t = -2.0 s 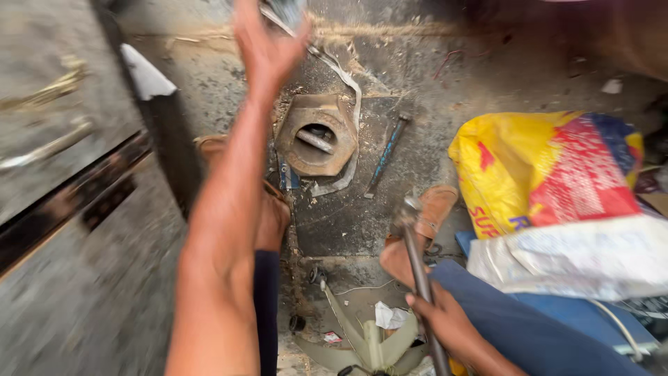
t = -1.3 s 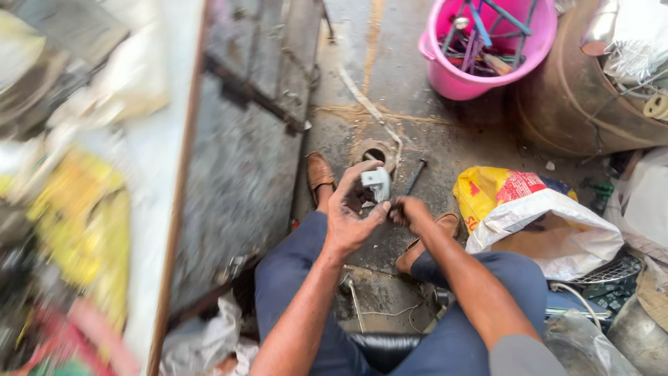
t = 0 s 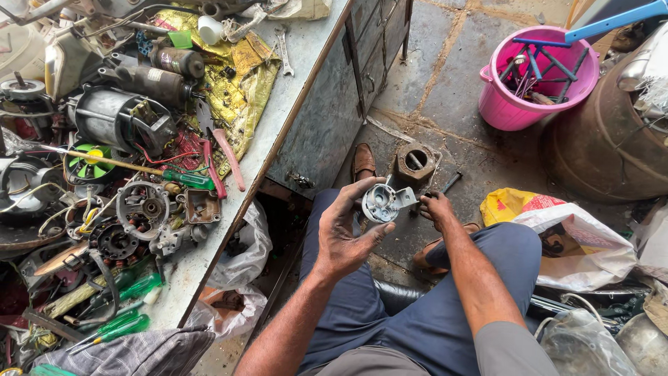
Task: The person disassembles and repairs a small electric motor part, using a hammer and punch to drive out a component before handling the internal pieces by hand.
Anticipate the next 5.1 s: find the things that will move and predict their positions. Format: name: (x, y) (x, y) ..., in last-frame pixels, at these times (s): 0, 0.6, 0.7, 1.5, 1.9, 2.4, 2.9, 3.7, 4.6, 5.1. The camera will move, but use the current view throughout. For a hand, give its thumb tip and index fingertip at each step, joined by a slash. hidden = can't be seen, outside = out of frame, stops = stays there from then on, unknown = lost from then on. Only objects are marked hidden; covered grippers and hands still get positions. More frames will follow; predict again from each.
hammer with dark handle: (420, 207) (419, 197) (418, 197) (423, 196) (427, 197) (425, 195) (426, 195) (427, 195) (430, 211) (437, 225)
round silver motor housing with bracket: (383, 203) (378, 196) (377, 196) (360, 204) (348, 208) (342, 219) (340, 225) (337, 226) (382, 198) (408, 178)
left hand: (392, 228)/(375, 181) (384, 220)/(368, 178) (383, 219)/(367, 179) (372, 227)/(353, 185) (353, 232)/(339, 187) (343, 245)/(331, 199) (349, 251)/(329, 200) (342, 252)/(330, 204) (375, 202)/(380, 190) (402, 182)/(406, 177)
right hand: (420, 196)/(429, 189) (423, 199)/(431, 194) (426, 198)/(431, 194) (429, 201)/(436, 194) (433, 204)/(440, 195) (433, 202)/(440, 193) (430, 202)/(440, 195) (437, 201)/(446, 194) (441, 227)/(445, 218) (441, 246)/(441, 245)

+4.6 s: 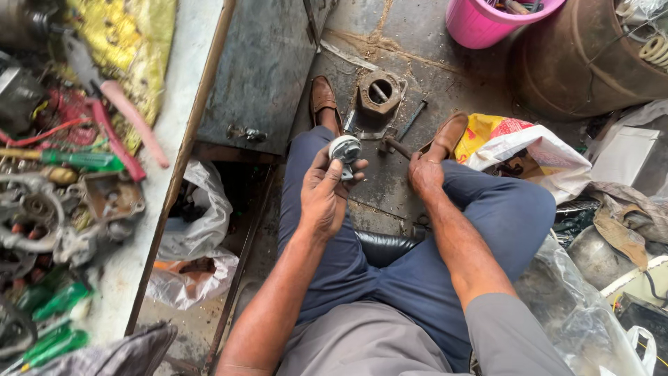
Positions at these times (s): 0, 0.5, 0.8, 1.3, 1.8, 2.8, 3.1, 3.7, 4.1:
hammer with dark handle: (402, 150) (409, 164) (419, 147) (415, 179) stops
round silver motor housing with bracket: (345, 153) (376, 124) (390, 135) (398, 123) (417, 79) (418, 95) (457, 94) (447, 107) (444, 107)
pliers with red and pink handles: (104, 104) (104, 104) (104, 104) (104, 104) (104, 104) (350, 119) (403, 134) stops
left hand: (336, 160)/(342, 143) (369, 130)/(374, 121) (386, 143)/(386, 125) (389, 124)/(384, 117) (77, 83)/(41, 100) (338, 144)/(353, 102) (403, 162)/(392, 153) (397, 166)/(394, 145) (393, 164)/(393, 144)
right hand: (414, 167)/(418, 157) (414, 187)/(414, 185) (410, 153)/(419, 150) (402, 144)/(388, 106) (414, 94)/(416, 66) (414, 108)/(418, 75) (447, 115)/(467, 76) (470, 99)/(442, 97) (466, 101)/(441, 98)

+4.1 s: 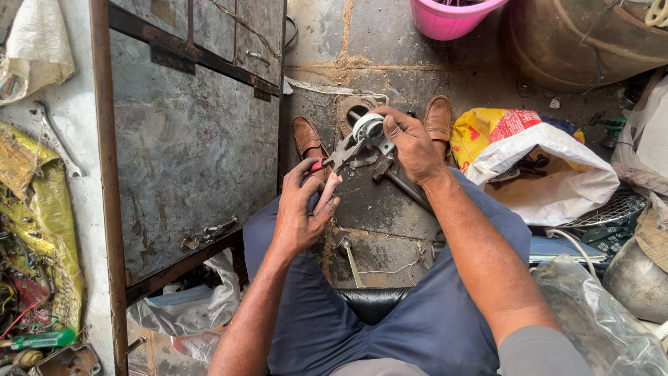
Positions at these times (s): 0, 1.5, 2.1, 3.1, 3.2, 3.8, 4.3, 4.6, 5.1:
hammer with dark handle: (405, 188) (405, 188) (405, 188) (413, 196) (413, 198) (408, 146) (404, 117) (439, 113) (497, 112)
round silver motor housing with bracket: (369, 129) (387, 122) (366, 115) (376, 112) (377, 111) (388, 113) (390, 114) (397, 119) (393, 119)
pliers with red and pink handles: (333, 168) (346, 159) (352, 146) (365, 149) (366, 147) (376, 142) (383, 147) (388, 151) (387, 151)
left hand: (336, 202)/(330, 182) (345, 194)/(323, 150) (348, 166)/(327, 149) (352, 147)/(341, 130) (352, 147)/(343, 131) (355, 151)/(349, 128) (362, 153)/(357, 128) (364, 154)/(358, 133) (373, 145)/(355, 132)
right hand: (387, 118)/(366, 120) (372, 142)/(378, 114) (399, 153)/(415, 135) (415, 202)/(423, 193) (411, 205)/(418, 196) (405, 157)/(411, 164) (406, 121)/(413, 126) (435, 121)/(429, 128) (437, 131)/(439, 138)

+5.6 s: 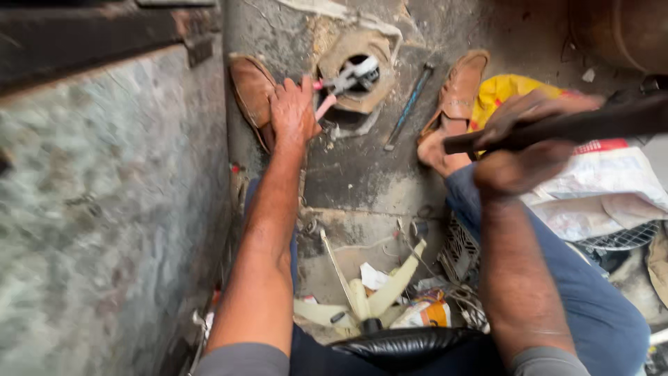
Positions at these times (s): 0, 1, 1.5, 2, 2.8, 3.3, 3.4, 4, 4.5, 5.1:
hammer with dark handle: (584, 125) (471, 76) (414, 98) (435, 96) (393, 105) (414, 130) (409, 130) (386, 131) stops
round silver motor housing with bracket: (365, 70) (361, 56) (364, 65) (361, 67) (358, 63) (362, 59) (361, 61) hidden hidden (423, 103)
pliers with red and pink handles: (330, 91) (329, 76) (327, 85) (323, 83) (321, 76) (319, 75) (318, 76) (285, 35) (281, 56) (366, 176)
small silver metal piece: hidden (342, 48) (342, 48) (342, 48) (342, 48) (342, 48) (342, 48) (342, 48) (363, 131) (381, 206)
left hand: (313, 124)/(304, 93) (322, 99)/(302, 77) (320, 105)/(302, 78) (317, 95)/(296, 72) (300, 98)/(293, 63) (290, 104)/(288, 65) (289, 104)/(288, 64) (281, 54)/(258, 30) (277, 58)/(238, 26) (366, 197)/(315, 175)
right hand: (469, 134)/(461, 131) (450, 106)/(437, 127) (411, 104)/(405, 121) (434, 102)/(417, 118) (400, 102)/(390, 124) (400, 132)/(410, 137) (396, 137)/(407, 142) (372, 126)/(389, 114) (332, 58)/(334, 53) (379, 186)/(379, 186)

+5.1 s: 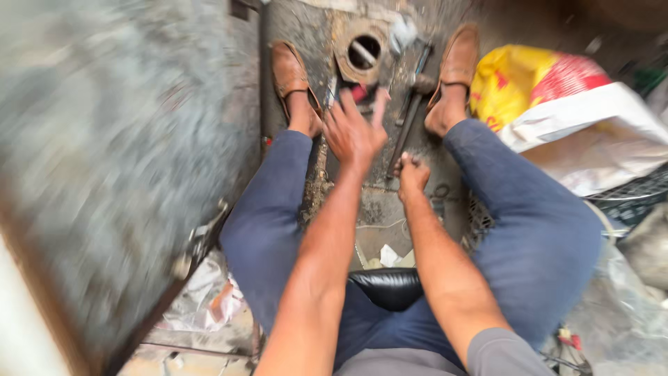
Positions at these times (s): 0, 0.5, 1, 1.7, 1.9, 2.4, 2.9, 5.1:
round silver motor housing with bracket: (402, 34) outside hidden hidden hidden hidden hidden hidden
pliers with red and pink handles: (376, 89) (338, 370) outside outside outside outside outside outside
small silver metal piece: (403, 160) (391, 204) (363, 310) (224, 373) outside hidden hidden hidden
left hand: (377, 106)/(345, 89) outside outside outside outside outside outside outside
right hand: (403, 152)/(403, 153) (496, 183)/(464, 207) (401, 237)/(367, 258) (230, 311)/(214, 299) outside outside unknown

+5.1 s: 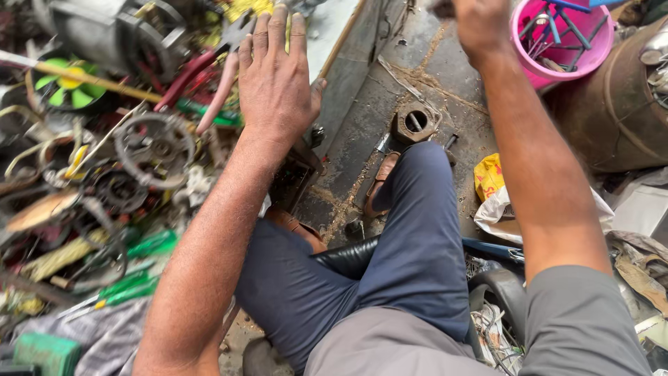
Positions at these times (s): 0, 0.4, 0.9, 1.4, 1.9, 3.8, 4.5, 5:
round silver motor housing with bracket: hidden hidden hidden hidden hidden hidden (287, 98) (307, 92)
left hand: (319, 80)/(295, 13) (364, 84)/(350, 23) (394, 82)/(378, 45) unknown
right hand: (465, 5)/(453, 4) (461, 107)/(463, 107) (404, 127)/(403, 124) (400, 98)/(399, 94) (444, 113)/(436, 115) (327, 179)/(322, 177) (313, 88)/(318, 71) (330, 71)/(316, 69)

